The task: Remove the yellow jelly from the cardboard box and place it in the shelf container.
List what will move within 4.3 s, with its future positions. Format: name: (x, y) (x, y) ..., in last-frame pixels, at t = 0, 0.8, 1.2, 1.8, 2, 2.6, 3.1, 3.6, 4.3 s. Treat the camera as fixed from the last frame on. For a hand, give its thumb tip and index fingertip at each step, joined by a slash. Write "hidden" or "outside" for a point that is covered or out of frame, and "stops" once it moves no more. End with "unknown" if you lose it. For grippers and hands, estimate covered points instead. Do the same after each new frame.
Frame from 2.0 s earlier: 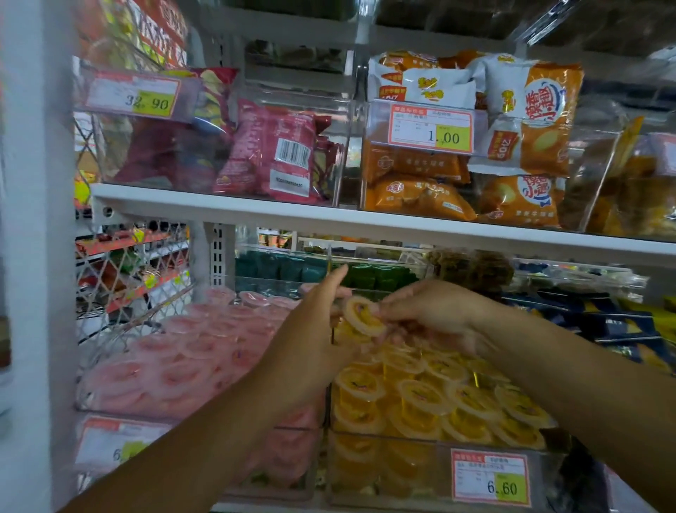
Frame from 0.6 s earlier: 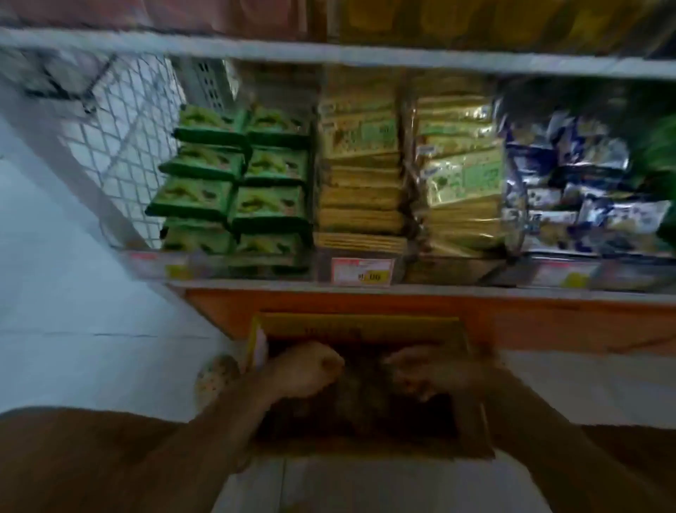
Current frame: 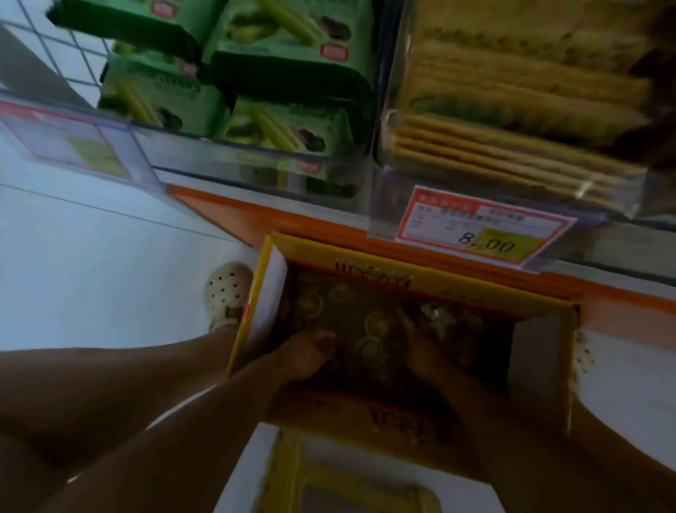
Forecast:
yellow jelly cup: (378, 324) (378, 324) (373, 326) (359, 319) (355, 316) (395, 340) (403, 359) (404, 362) hidden
yellow jelly cup: hidden hidden hidden hidden hidden (381, 372) (383, 403) (380, 410) hidden
yellow jelly cup: hidden (445, 349) (459, 367) (452, 360) (451, 359) (430, 355) (441, 379) (438, 379) hidden
yellow jelly cup: hidden (429, 370) (439, 388) (431, 378) (430, 375) (417, 386) (426, 425) (426, 424) hidden
left hand: (333, 343)/(339, 333) (376, 349)/(372, 302) (385, 353)/(394, 326) (360, 335)/(364, 311) (356, 334)/(362, 310) (387, 345)/(409, 323) (427, 360)/(419, 330) (405, 361)/(423, 331) unknown
right hand: (388, 341)/(396, 300) (424, 339)/(412, 329) (436, 394)/(446, 359) (426, 375)/(444, 346) (424, 372)/(443, 344) (413, 370)/(419, 326) (450, 366)/(461, 337) (471, 357)/(422, 331) unknown

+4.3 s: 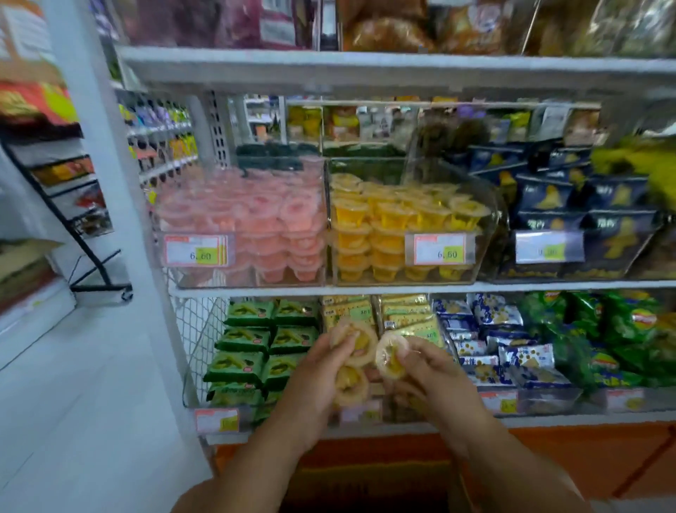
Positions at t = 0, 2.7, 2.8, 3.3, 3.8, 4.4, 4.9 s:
yellow jelly cup: (357, 343) (312, 153) (324, 156) (374, 146) (430, 182) hidden hidden
yellow jelly cup: (349, 385) (299, 188) (307, 186) (352, 180) (355, 177) (357, 155) (347, 164)
yellow jelly cup: (401, 389) (398, 178) (398, 178) hidden hidden hidden hidden
left hand: (355, 338)/(359, 327) (310, 148)/(312, 142) (326, 150)/(329, 141) (376, 135)/(375, 120) (359, 150)/(371, 133) (358, 139)/(354, 114) (333, 169)/(337, 150)
right hand: (398, 350)/(387, 343) (408, 174)/(400, 176) (397, 156)/(388, 154) (385, 139)/(375, 142) (431, 163)/(434, 172) (361, 145)/(358, 154) (355, 161)/(359, 168)

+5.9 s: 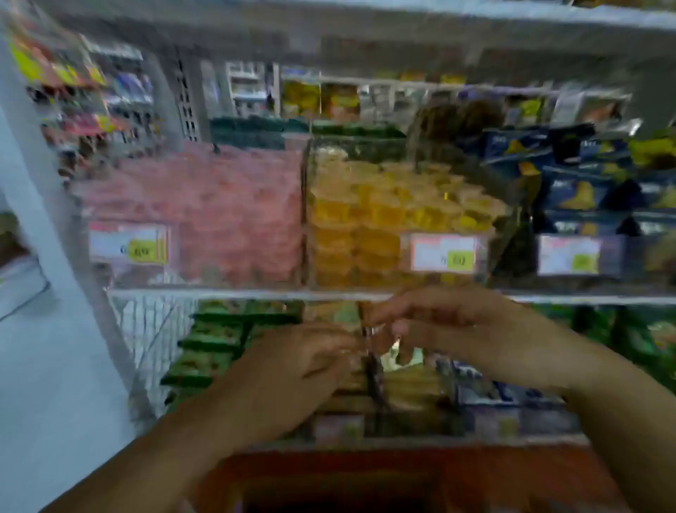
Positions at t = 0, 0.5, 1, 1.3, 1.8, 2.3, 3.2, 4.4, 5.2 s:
left hand: (357, 351)/(378, 350) outside outside outside outside outside outside outside outside
right hand: (392, 328)/(366, 328) outside outside outside outside outside outside outside outside

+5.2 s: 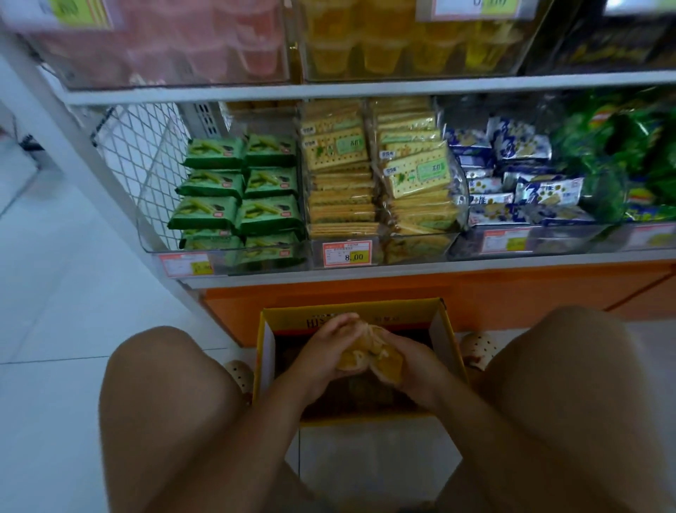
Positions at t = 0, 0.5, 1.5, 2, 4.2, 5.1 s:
yellow jelly cup: (357, 338) (353, 230) outside outside outside hidden
yellow jelly cup: (350, 361) (342, 267) outside outside outside outside
yellow jelly cup: (377, 341) (412, 227) outside outside hidden hidden
yellow jelly cup: (389, 366) (434, 271) outside hidden hidden hidden
left hand: (364, 324)/(363, 316) (355, 193)/(362, 186) outside outside outside outside
right hand: (379, 329)/(366, 332) (417, 224)/(403, 232) outside outside outside outside

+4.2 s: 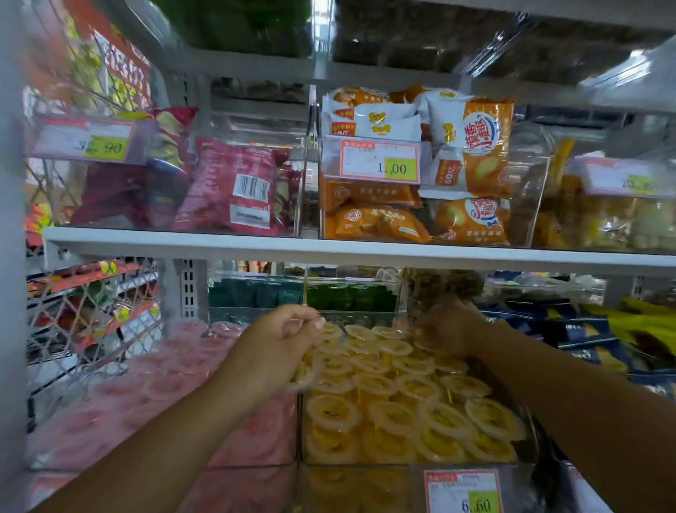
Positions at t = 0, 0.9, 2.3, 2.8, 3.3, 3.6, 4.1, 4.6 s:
yellow jelly cup: (301, 373) (362, 347) (324, 315) hidden hidden hidden hidden hidden
left hand: (320, 316)/(325, 310) (330, 379)/(348, 358) (310, 401)/(324, 351) outside outside outside outside outside
right hand: (418, 329)/(416, 329) (369, 357)/(361, 334) (331, 311)/(338, 325) outside outside outside outside outside

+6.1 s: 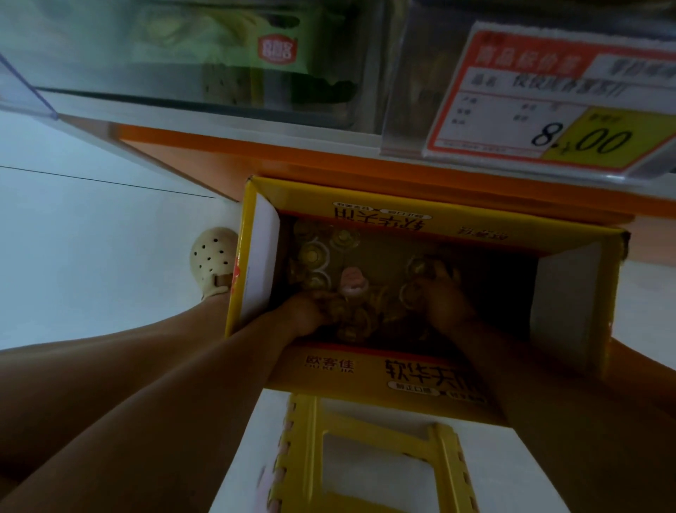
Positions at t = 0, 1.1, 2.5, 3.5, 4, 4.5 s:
yellow jelly cup: (425, 271) (425, 316) hidden hidden hidden hidden
left hand: (338, 314)/(342, 299) (346, 309)/(352, 308) unknown

